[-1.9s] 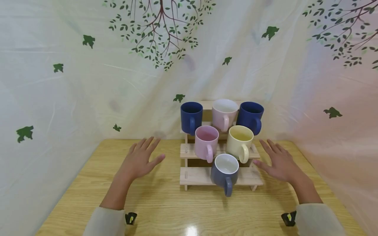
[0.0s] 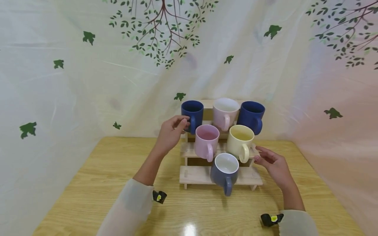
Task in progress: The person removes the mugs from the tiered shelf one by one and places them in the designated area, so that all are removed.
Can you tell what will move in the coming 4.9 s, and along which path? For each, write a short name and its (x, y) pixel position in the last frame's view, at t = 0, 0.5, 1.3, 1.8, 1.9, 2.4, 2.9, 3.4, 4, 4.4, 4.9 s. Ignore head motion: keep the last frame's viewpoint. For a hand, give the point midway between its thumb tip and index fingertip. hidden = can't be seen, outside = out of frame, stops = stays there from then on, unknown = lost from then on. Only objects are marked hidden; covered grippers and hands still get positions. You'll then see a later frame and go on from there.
dark blue mug: (193, 115) (193, 115) (192, 115) (189, 115) (189, 115) (187, 115) (169, 112) (152, 120) (145, 130) (140, 133) (134, 136)
left hand: (189, 119) (191, 121) (196, 121) (189, 120) (188, 120) (186, 120) (170, 119) (152, 125) (145, 134) (140, 137) (133, 140)

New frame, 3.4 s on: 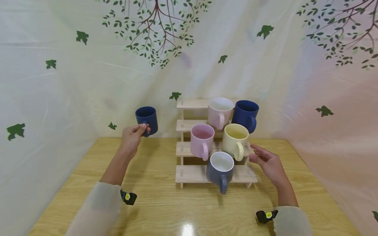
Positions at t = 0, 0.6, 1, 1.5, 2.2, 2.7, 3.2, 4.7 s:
dark blue mug: (147, 120) (140, 130) (136, 134) (129, 137) (126, 137) stops
left hand: (147, 125) (141, 134) (135, 138) (128, 141) (122, 143) (121, 143) (117, 134) (175, 117)

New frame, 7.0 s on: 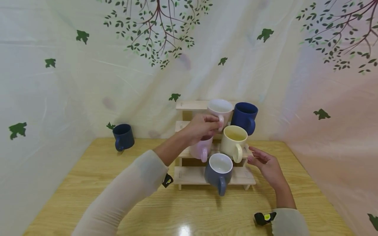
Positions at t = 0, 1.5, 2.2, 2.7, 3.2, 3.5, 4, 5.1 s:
pale pink mug: (220, 114) (222, 110) (201, 101) (178, 100) (157, 99) (147, 103) (141, 115) (143, 133)
left hand: (223, 123) (223, 119) (203, 108) (179, 107) (157, 107) (148, 110) (142, 120) (143, 137)

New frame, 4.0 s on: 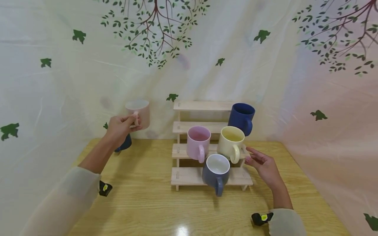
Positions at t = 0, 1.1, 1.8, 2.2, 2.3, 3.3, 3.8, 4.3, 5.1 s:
pale pink mug: (138, 115) (140, 134) stops
left hand: (139, 120) (140, 138) (139, 141) (138, 142) (137, 142) (137, 142) (138, 142) (134, 137) (148, 118)

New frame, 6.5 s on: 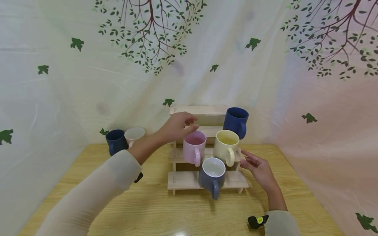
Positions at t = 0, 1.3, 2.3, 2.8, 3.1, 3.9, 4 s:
left hand: (198, 124) (237, 135) (243, 134) (245, 132) stops

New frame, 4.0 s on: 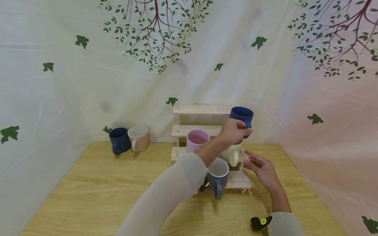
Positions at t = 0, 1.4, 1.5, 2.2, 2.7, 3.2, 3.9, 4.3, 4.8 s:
dark blue mug: (242, 120) (242, 112) (240, 111) (215, 108) (194, 103) (176, 105) (156, 108) (151, 114) (153, 123)
left hand: (251, 131) (249, 118) (246, 118) (219, 116) (196, 112) (177, 113) (155, 116) (152, 121) (153, 131)

